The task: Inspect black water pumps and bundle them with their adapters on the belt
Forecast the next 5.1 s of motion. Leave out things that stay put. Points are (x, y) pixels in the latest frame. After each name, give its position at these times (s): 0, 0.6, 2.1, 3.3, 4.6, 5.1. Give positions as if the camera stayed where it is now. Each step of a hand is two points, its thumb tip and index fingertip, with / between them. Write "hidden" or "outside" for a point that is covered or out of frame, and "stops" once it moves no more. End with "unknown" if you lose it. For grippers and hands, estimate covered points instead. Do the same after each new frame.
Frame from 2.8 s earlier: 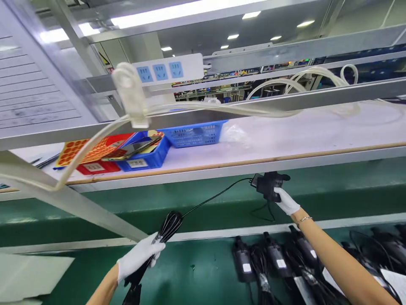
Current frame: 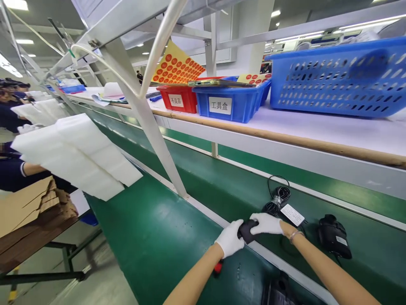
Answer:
black water pump with cable and adapter: (274, 212) (233, 198) (194, 179) (187, 169) (188, 169) (195, 167)
left hand: (244, 240)/(244, 220) (224, 200)/(230, 195) (217, 189)/(219, 180) (200, 180)/(205, 184) (196, 168)/(196, 167) (207, 166)/(203, 163)
right hand: (248, 215)/(251, 216) (277, 197)/(267, 197) (225, 185)/(230, 184) (221, 179)/(219, 173) (197, 176)/(195, 169) (250, 211)/(249, 207)

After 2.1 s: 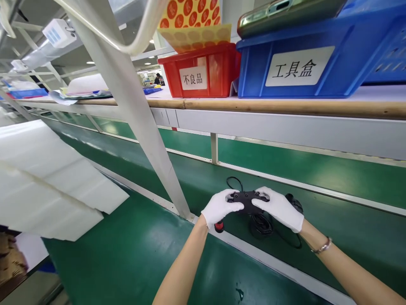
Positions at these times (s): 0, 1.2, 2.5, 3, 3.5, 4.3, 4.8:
black water pump with cable and adapter: (257, 212) (221, 187) (204, 184) (209, 180) (224, 181) (207, 176) (207, 176)
left hand: (243, 207)/(240, 193) (212, 195)/(218, 200) (200, 179)/(199, 178) (212, 175)/(207, 172) (208, 182)/(208, 179) outside outside
right hand: (251, 199)/(253, 196) (241, 191)/(235, 183) (203, 189)/(200, 181) (287, 230)/(281, 223) unknown

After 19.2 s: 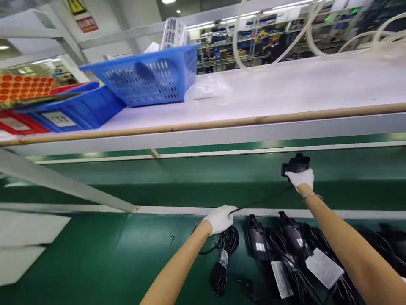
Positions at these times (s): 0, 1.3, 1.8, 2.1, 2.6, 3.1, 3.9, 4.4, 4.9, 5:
black water pump with cable and adapter: (296, 167) (248, 173) (236, 175) (227, 174) (219, 178) (179, 192) (171, 187) (161, 189) (153, 188) (165, 188)
right hand: (283, 172)/(296, 169) (222, 172)/(221, 195) (213, 163)/(208, 180) unknown

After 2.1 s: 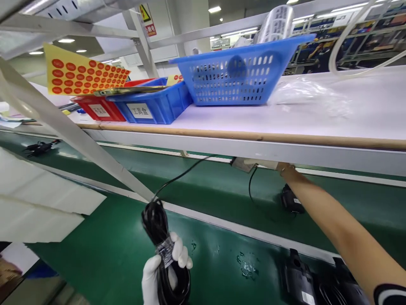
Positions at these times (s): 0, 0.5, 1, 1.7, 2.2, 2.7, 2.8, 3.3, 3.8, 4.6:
black water pump with cable and adapter: (292, 198) (269, 198) (229, 206) (224, 199) (211, 198) (191, 190) (196, 191) (198, 193) (189, 195) (179, 191)
left hand: (162, 253)/(171, 239) (214, 224)/(213, 222) (206, 212)/(225, 232) (166, 256)/(180, 225) (156, 255)/(169, 217) (174, 206)/(174, 194) (176, 204)/(175, 194) (176, 203)/(178, 192) (176, 204)/(181, 192) (161, 199)/(161, 185)

